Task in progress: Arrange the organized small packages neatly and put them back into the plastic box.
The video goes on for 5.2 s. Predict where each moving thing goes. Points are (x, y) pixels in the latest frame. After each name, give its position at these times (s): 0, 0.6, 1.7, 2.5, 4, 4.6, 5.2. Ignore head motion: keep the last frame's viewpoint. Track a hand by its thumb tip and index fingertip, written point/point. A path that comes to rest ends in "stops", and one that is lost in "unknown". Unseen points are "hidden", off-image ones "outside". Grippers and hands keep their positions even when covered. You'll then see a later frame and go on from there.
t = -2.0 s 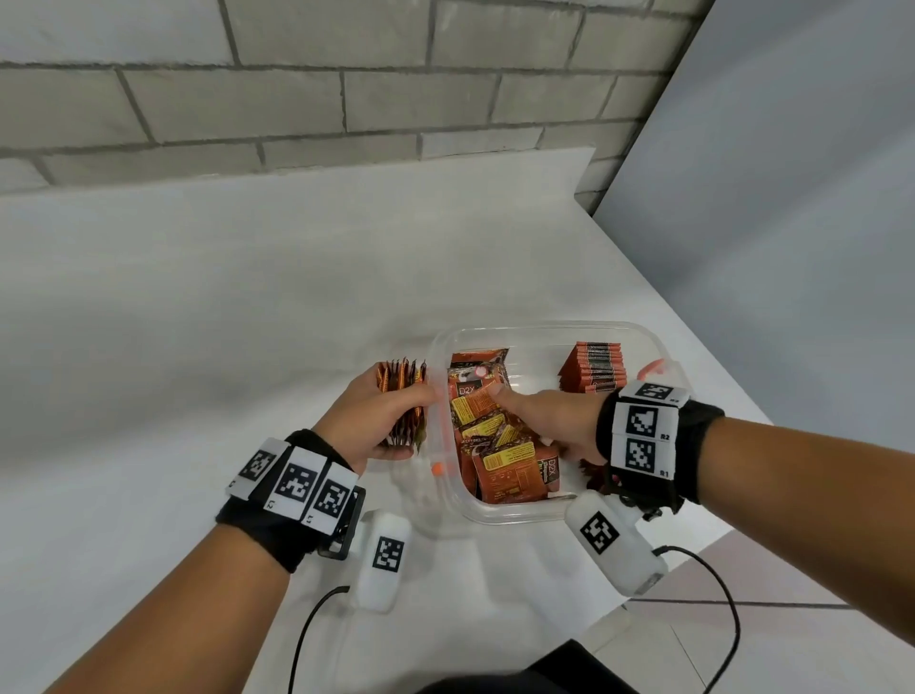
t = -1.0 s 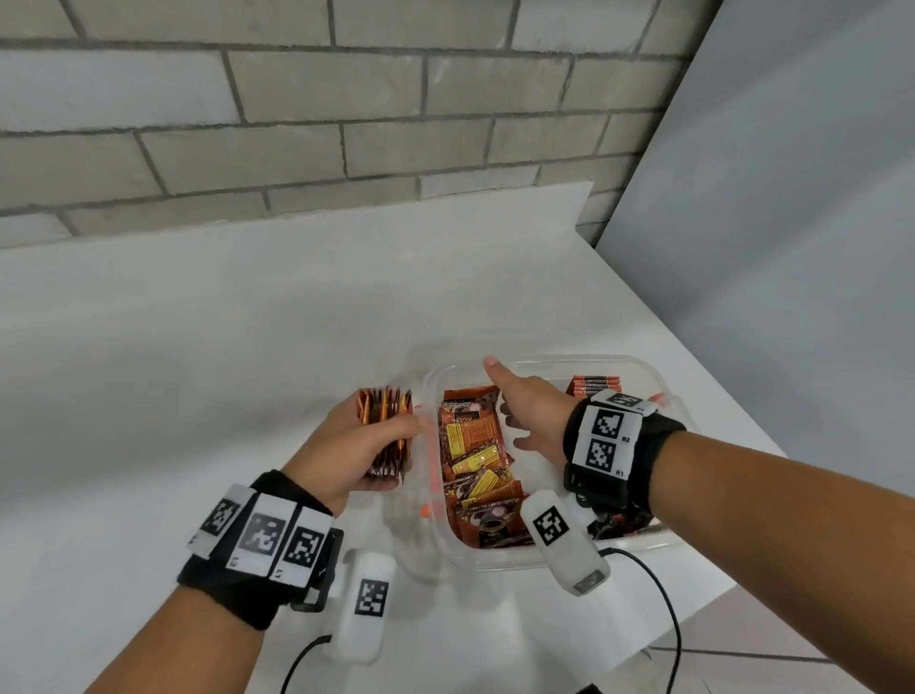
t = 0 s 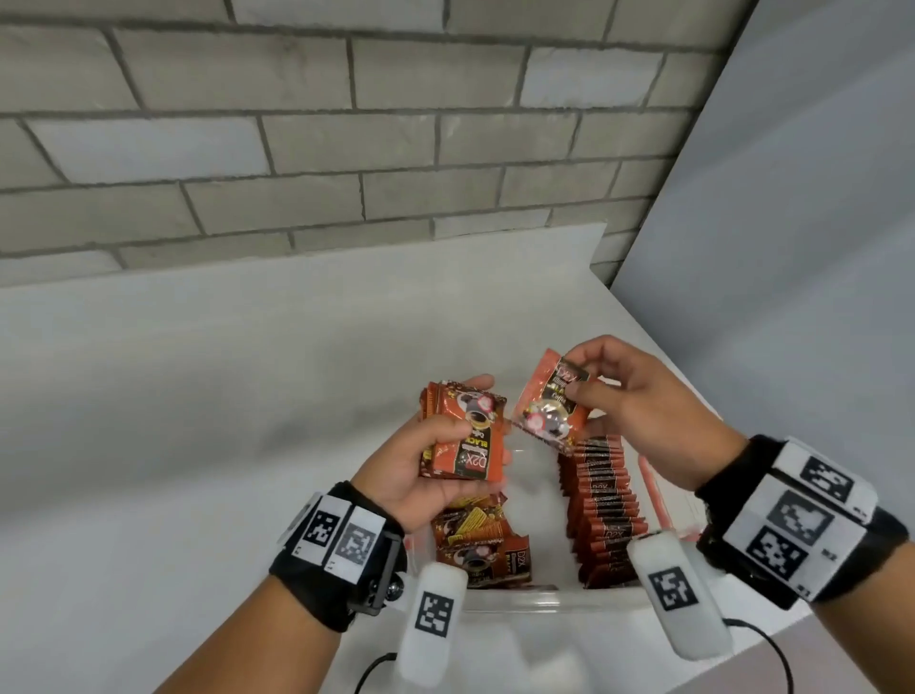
stack of orange coffee sachets: (460, 431) (417, 430) (422, 432) (476, 422) (431, 418) (433, 420) (466, 428)
orange coffee sachet: (552, 401) (533, 432) (523, 438) hidden hidden hidden hidden
orange coffee sachet: hidden hidden hidden (507, 420) (518, 438) (519, 439) (539, 451)
left hand: (483, 434)/(497, 381) (432, 418)/(451, 404) (436, 418)/(456, 404) (514, 419)/(516, 378) (458, 399)/(458, 384) (458, 405)/(461, 386) (503, 425)/(499, 387)
right hand: (563, 386)/(559, 374) (537, 416)/(535, 420) (542, 415)/(547, 413) (523, 438)/(537, 428) (542, 431)/(533, 431) (543, 416)/(545, 420) (512, 405)/(510, 372)

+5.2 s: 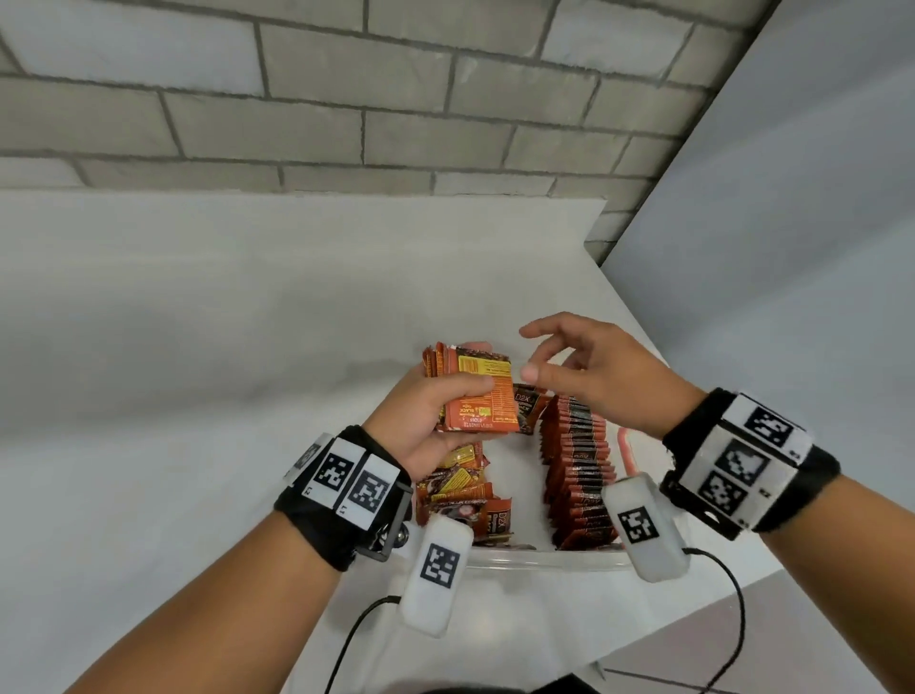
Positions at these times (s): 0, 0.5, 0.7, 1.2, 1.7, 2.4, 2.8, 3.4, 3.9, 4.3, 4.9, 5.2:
stack of orange coffee sachets: (465, 386) (502, 406) (490, 395) (471, 377) (426, 367) (427, 366) (429, 367) (481, 384) (452, 376) (453, 373) (433, 380) (437, 383)
orange coffee sachet: (485, 392) (554, 365) (543, 396) (545, 391) (516, 408) (514, 405) (515, 405) (526, 407) (541, 408) hidden hidden hidden
orange coffee sachet: hidden hidden hidden hidden hidden hidden hidden (502, 388) (503, 377) (524, 384) (513, 407) (514, 406)
left hand: (504, 385)/(500, 348) (535, 368)/(539, 370) (533, 401)/(536, 349) (516, 363)/(504, 339) (461, 341)/(455, 334) (459, 340)/(456, 335) (460, 341)/(456, 335) (513, 371)/(511, 340) (501, 374)/(501, 341) (493, 367)/(488, 339) (466, 358)/(462, 350) (470, 361)/(466, 347)
right hand: (516, 366)/(515, 334) (566, 387)/(592, 382) (553, 449)/(553, 417) (562, 374)/(558, 364) (536, 412)/(539, 404) (550, 396)/(544, 395) (546, 386)/(548, 388) (506, 372)/(503, 342) (507, 434)/(512, 406) (537, 370)/(532, 350) (546, 410)/(544, 411) (546, 395)/(544, 398)

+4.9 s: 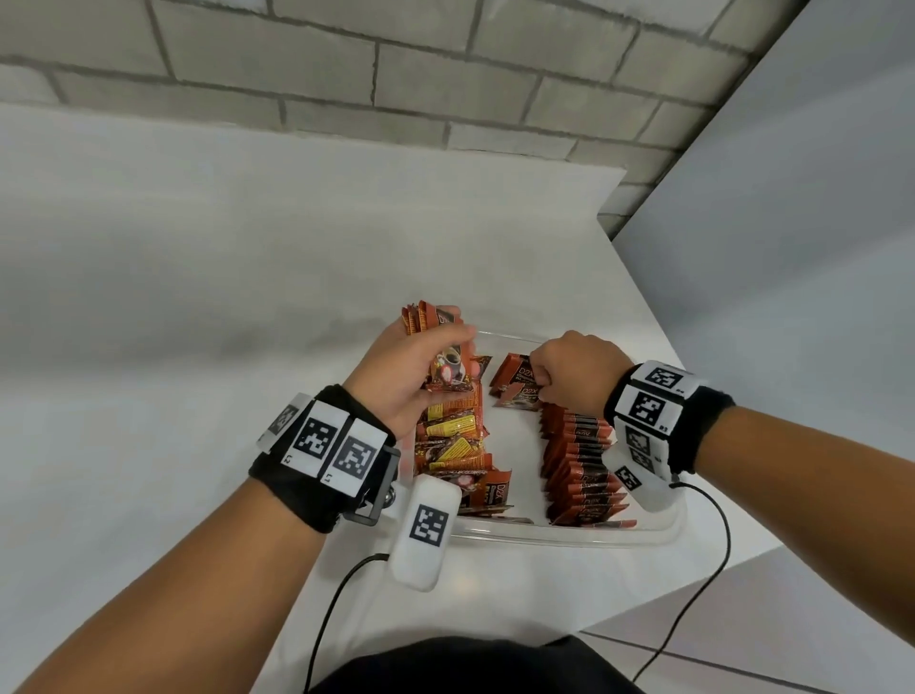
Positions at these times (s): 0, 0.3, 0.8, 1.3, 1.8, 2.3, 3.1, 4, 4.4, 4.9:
stack of orange coffee sachets: (440, 346) (444, 350) (448, 352) (459, 357) (468, 358) (443, 345) (436, 349) (442, 354) (475, 372) (478, 368)
orange coffee sachet: (518, 381) (518, 380) (517, 383) (538, 386) hidden hidden hidden hidden hidden hidden
orange coffee sachet: hidden hidden hidden (489, 366) (518, 365) (535, 379) (514, 383) (521, 386) (542, 394) (542, 394)
orange coffee sachet: hidden hidden hidden hidden hidden hidden hidden (450, 357) (532, 352) (532, 364)
left hand: (477, 326)/(473, 317) (480, 329)/(477, 314) (485, 326)/(481, 322) (497, 349)/(504, 319) (532, 349)/(534, 328) (479, 317)/(481, 312) (469, 320)/(473, 309) (461, 333)/(477, 317) (520, 336)/(532, 334) (517, 371)/(530, 329)
right hand: (551, 385)/(548, 386) (552, 370)/(550, 373) (537, 375)/(547, 366) (524, 333)/(524, 317) (542, 354)/(544, 330) (557, 377)/(561, 369) (545, 381)/(548, 381) (526, 358)/(546, 350) (542, 347)/(553, 320) (546, 346)/(548, 307)

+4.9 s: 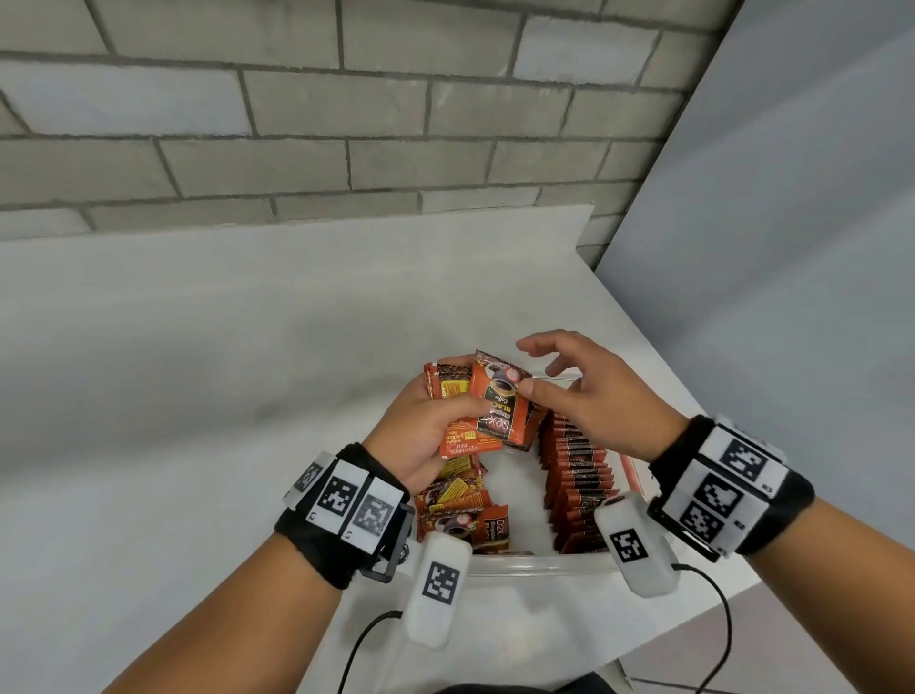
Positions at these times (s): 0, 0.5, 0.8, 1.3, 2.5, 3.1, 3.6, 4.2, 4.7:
stack of orange coffee sachets: (456, 409) (447, 407) (434, 397) (416, 402) (417, 405) (444, 410) (443, 400) (414, 398) (411, 399)
orange coffee sachet: (502, 399) (485, 391) (509, 360) (505, 425) (505, 426) (519, 440) (519, 440) hidden hidden
orange coffee sachet: hidden hidden hidden hidden hidden (486, 411) (490, 400) (509, 425) (509, 424)
left hand: (493, 408)/(499, 368) (484, 402)/(483, 357) (471, 380)/(469, 351) (440, 370)/(444, 361) (435, 366)/(441, 369) (480, 373)/(494, 375) (482, 399)/(489, 372) (438, 375)/(442, 368) (435, 372)/(438, 362)
right hand: (515, 381)/(513, 346) (482, 366)/(467, 323) (526, 351)/(515, 333) (518, 426)/(512, 426) (514, 410)/(514, 398) (500, 395)/(507, 382) (505, 387)/(502, 362) (530, 431)/(529, 421) (543, 419)/(539, 418)

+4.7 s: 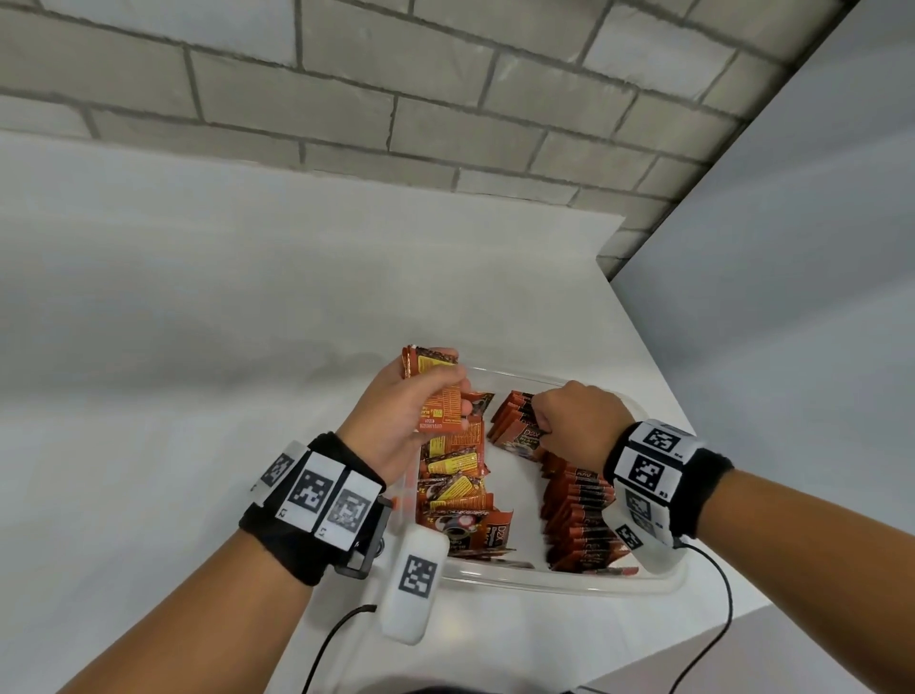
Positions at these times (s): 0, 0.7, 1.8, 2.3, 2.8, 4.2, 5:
stack of orange coffee sachets: (435, 388) (436, 389) (499, 418) (504, 429) (450, 406) (451, 412) (480, 416)
orange coffee sachet: hidden hidden (557, 447) (556, 477) (529, 444) (525, 463) (525, 463)
orange coffee sachet: hidden hidden hidden hidden hidden (457, 414) (523, 431)
left hand: (466, 364)/(468, 353) (465, 368)/(467, 356) (543, 430)/(557, 389) (547, 452)/(559, 414) (486, 399)/(478, 380) (464, 387)/(480, 385) (534, 423)/(547, 406)
right hand: (556, 429)/(551, 427) (541, 423)/(545, 414) (566, 471)/(566, 444) (569, 455)/(560, 428) (547, 450)/(546, 439) (530, 398)/(533, 386) (549, 443)/(549, 406)

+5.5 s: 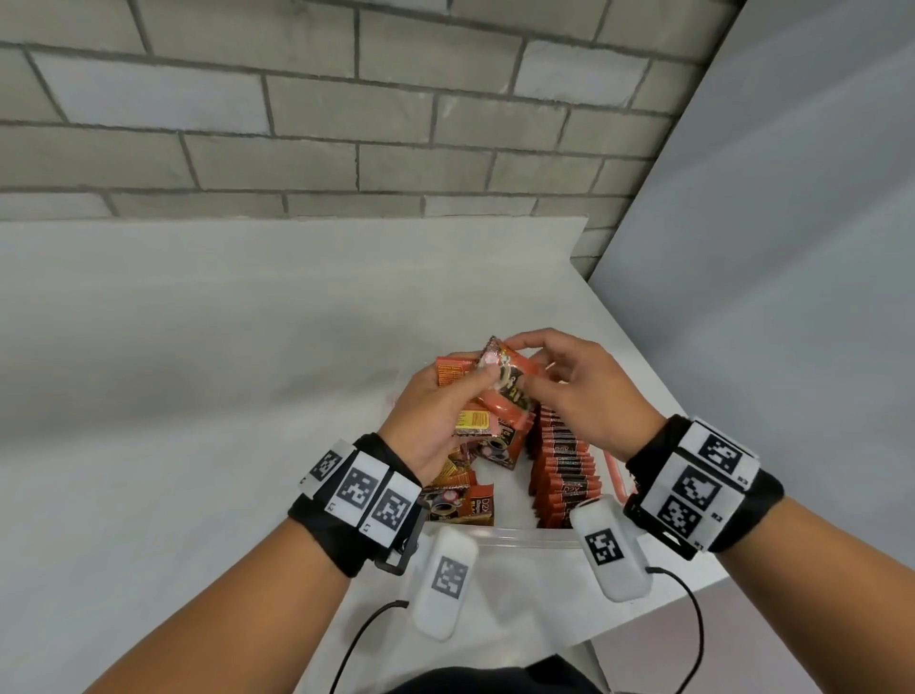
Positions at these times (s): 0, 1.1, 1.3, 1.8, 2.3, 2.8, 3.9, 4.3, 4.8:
orange coffee sachet: (506, 381) (492, 440) (491, 431) (491, 428) (492, 427) (506, 430) (506, 430) hidden hidden
orange coffee sachet: hidden (404, 388) (404, 389) (403, 390) (405, 392) (486, 379) (539, 386) (510, 429) (502, 425)
left hand: (503, 369)/(510, 364) (421, 348)/(432, 349) (419, 350)/(431, 350) (419, 352)/(430, 353) (414, 361)/(427, 356) (480, 361)/(475, 348) (502, 345)/(493, 363) (488, 352)/(476, 390) (489, 357)/(480, 385)
right hand: (516, 379)/(500, 346) (501, 439)/(503, 425) (511, 423)/(516, 419) (512, 424)/(514, 409) (497, 413)/(513, 399) (494, 369)/(503, 366) (552, 384)/(556, 382) (523, 432)/(523, 423) (517, 423)/(520, 416)

